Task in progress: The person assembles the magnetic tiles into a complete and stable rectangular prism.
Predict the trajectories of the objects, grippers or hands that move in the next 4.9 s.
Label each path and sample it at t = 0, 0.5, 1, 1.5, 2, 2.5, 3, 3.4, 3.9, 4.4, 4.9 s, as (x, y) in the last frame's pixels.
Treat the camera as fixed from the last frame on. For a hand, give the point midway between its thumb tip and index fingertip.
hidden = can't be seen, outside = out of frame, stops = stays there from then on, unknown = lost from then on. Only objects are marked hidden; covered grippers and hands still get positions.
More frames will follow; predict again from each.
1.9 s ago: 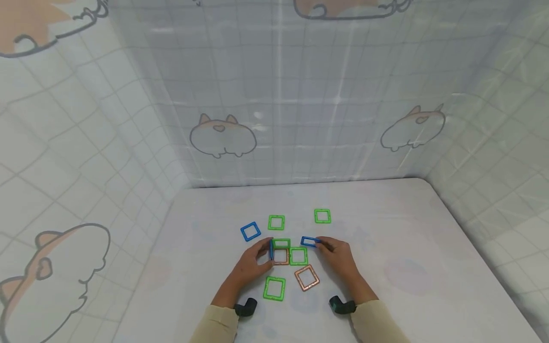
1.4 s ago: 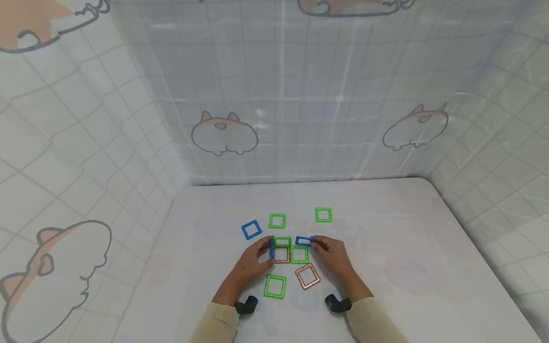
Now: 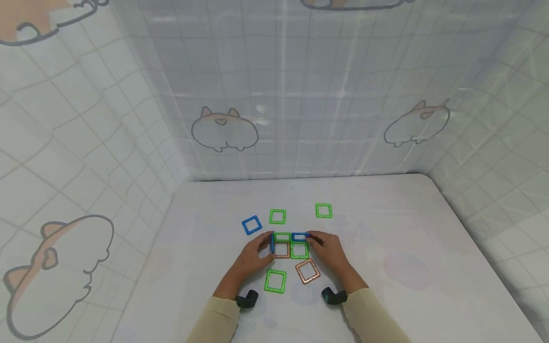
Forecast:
orange and blue square magnetic tile: (308, 272) (308, 272) (308, 272) (308, 272) (308, 271) (309, 270) (312, 272) (314, 267) (319, 266) stops
right hand: (299, 238) (299, 238) (302, 239) (305, 252) (298, 264) (297, 267) (301, 273) (305, 267) (314, 270) (318, 272) (314, 275)

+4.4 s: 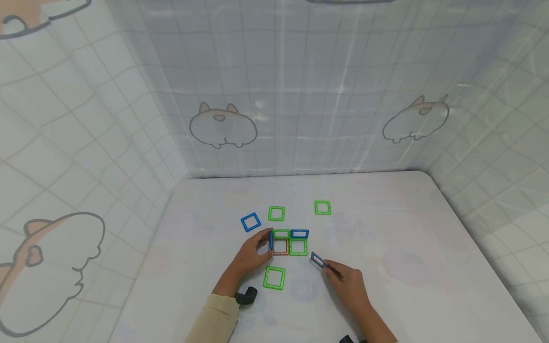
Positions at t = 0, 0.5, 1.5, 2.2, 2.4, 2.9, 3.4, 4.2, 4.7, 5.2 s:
orange and blue square magnetic tile: (318, 260) (317, 259) (308, 245) (305, 246) (305, 247) (305, 245) stops
right hand: (317, 268) (313, 271) (300, 256) stops

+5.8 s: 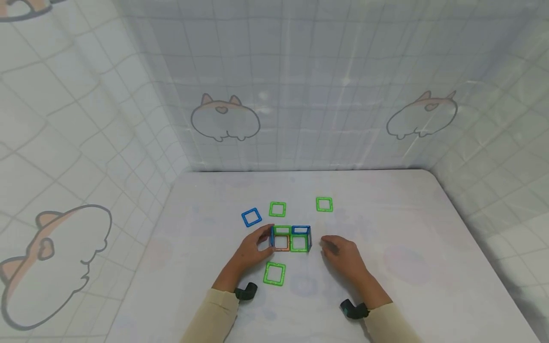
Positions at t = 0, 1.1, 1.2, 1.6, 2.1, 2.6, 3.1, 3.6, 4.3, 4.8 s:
green square magnetic tile: (324, 204) (324, 204) (324, 204) (324, 204) (323, 204) (323, 206) (325, 213) (329, 221) (332, 233) (334, 237)
right hand: (316, 246) (327, 222) (327, 220) (326, 216) (322, 211) (320, 213) (321, 221) (323, 230) (327, 240) (332, 238)

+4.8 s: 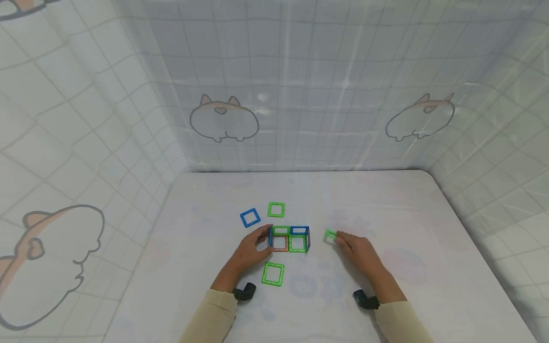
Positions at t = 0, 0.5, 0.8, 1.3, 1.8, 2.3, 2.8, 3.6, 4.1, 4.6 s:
green square magnetic tile: (333, 237) (340, 232) (340, 233) (337, 234) (331, 234) (318, 231) (301, 232) (287, 240) (282, 242) (281, 244)
right hand: (331, 238) (341, 234) (340, 235) (337, 237) (330, 238) (317, 235) (299, 235) (285, 242) (281, 245) (280, 245)

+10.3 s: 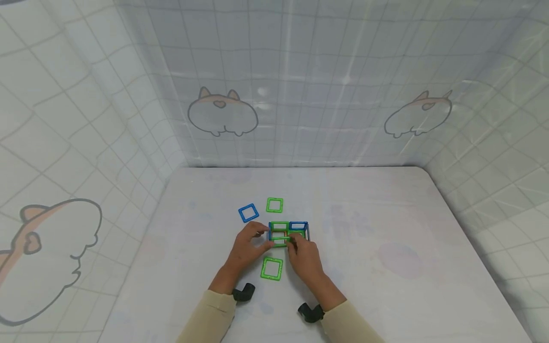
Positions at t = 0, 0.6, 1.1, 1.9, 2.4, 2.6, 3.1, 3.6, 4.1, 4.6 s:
green square magnetic tile: (272, 269) (272, 269) (272, 269) (272, 269) (272, 269) (272, 269) (272, 269) (272, 268) (279, 265) (285, 259)
right hand: (280, 241) (280, 241) (280, 241) (281, 242) (283, 242) (282, 250) (265, 274) (265, 273) (275, 267) (284, 259)

